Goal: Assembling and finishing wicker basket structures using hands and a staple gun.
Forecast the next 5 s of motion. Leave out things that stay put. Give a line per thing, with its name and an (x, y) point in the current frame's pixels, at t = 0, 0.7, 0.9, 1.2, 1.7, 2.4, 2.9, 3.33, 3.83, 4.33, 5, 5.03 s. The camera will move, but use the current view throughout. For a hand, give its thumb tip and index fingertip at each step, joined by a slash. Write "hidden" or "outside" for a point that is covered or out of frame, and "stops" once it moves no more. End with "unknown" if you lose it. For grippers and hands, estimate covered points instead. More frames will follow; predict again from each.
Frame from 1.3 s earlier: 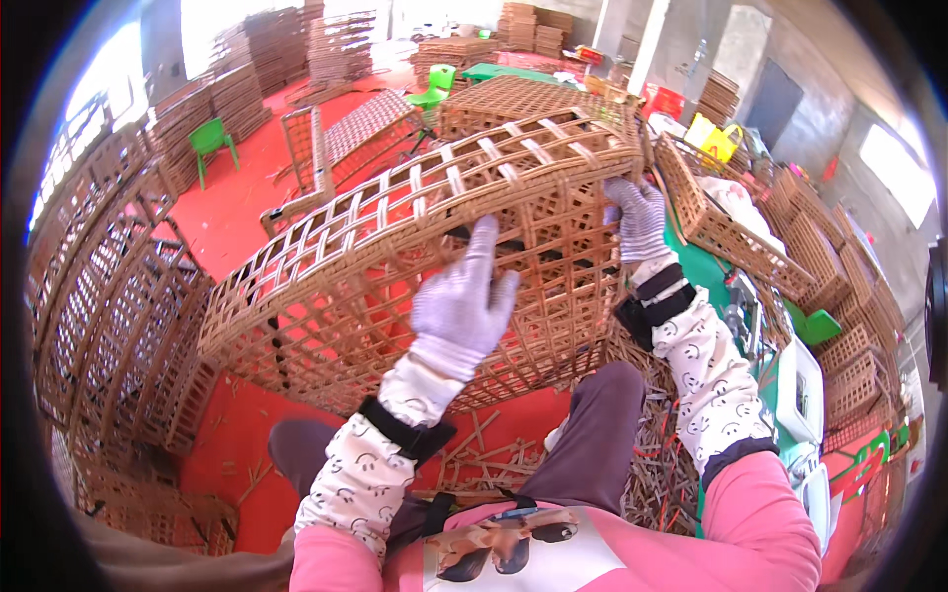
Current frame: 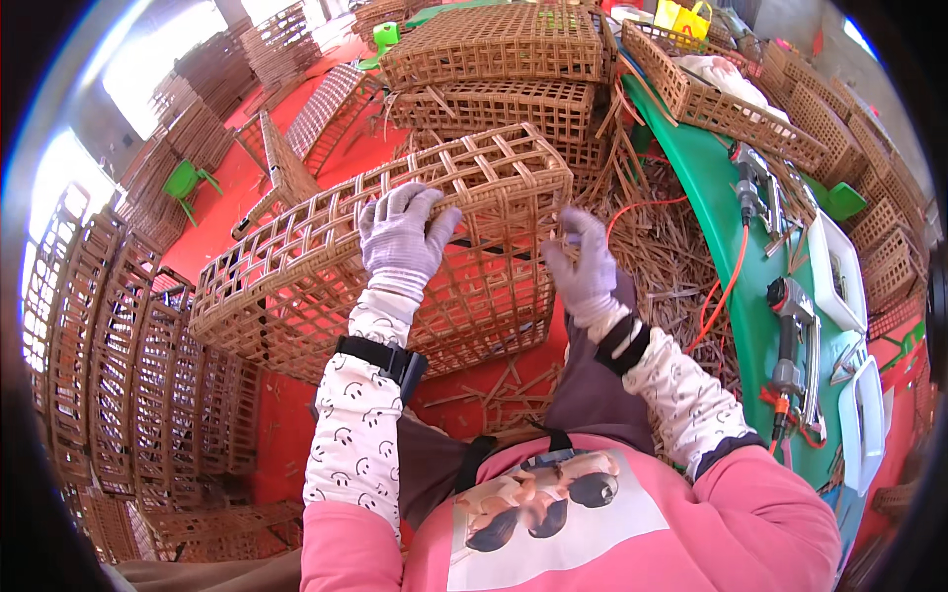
woven wicker basket frame with black braces: (215, 533) (215, 533) (215, 533) (215, 533) (215, 533) (215, 533) (215, 533) (212, 549) (220, 550) (218, 508) (211, 557) (209, 557)
left hand: (454, 221)/(436, 194) (471, 214)/(439, 198) (465, 220)/(439, 196) (417, 254)/(401, 227) (358, 380)/(348, 369) (340, 399)/(333, 393) (203, 498)/(200, 521) (192, 531)/(197, 538) (207, 525)/(215, 538) (223, 508)/(226, 509) outside/(190, 587) outside/(190, 587)
right hand: (545, 239)/(568, 213) (526, 322)/(531, 286) (589, 335)/(594, 313) (602, 341)/(607, 318) (529, 330)/(530, 300) (535, 193)/(533, 164) (448, 209)/(439, 182) unknown

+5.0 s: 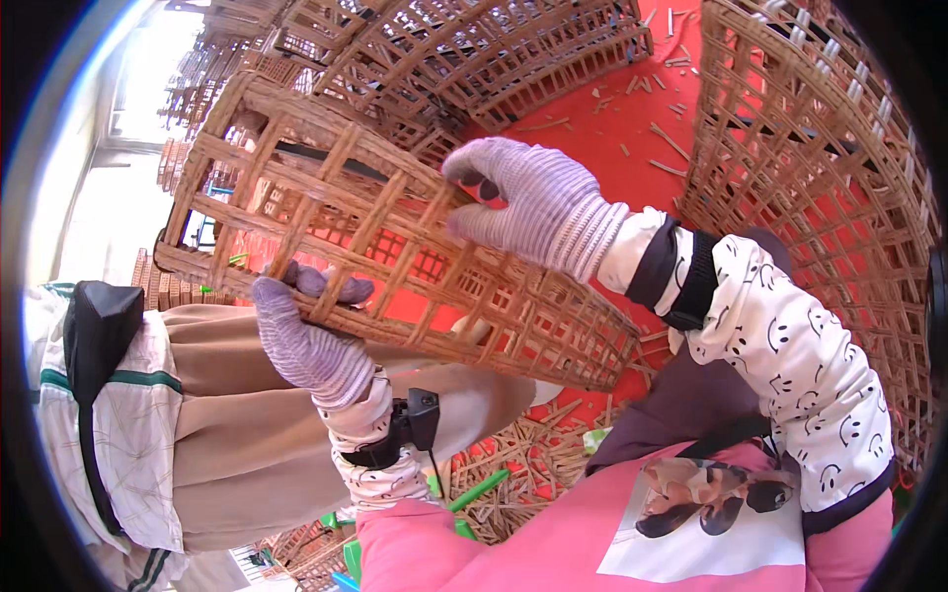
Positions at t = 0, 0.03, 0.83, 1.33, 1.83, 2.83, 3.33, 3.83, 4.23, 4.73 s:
woven wicker basket frame with black braces: (385, 244) (381, 241) (348, 218) (344, 205) (329, 200) (373, 221) (369, 193) (461, 143) (502, 97) (483, 106)
left hand: (256, 283)/(291, 266) (255, 283)/(291, 266) (271, 261)/(309, 243) (272, 248)/(304, 221) (270, 243)/(305, 215) (229, 171)/(258, 163) (267, 146)/(293, 138) (377, 30)/(366, 43) (579, 24)/(542, 21) (607, 104)/(575, 113)
right hand: (457, 208)/(469, 171) (447, 211)/(462, 174) (416, 144)/(426, 143) (428, 163)/(423, 144) (426, 148)/(416, 133) (465, 238)/(462, 215) (414, 219)/(431, 196) (732, 252)/(736, 227) (830, 324)/(833, 299) (898, 400)/(892, 379)

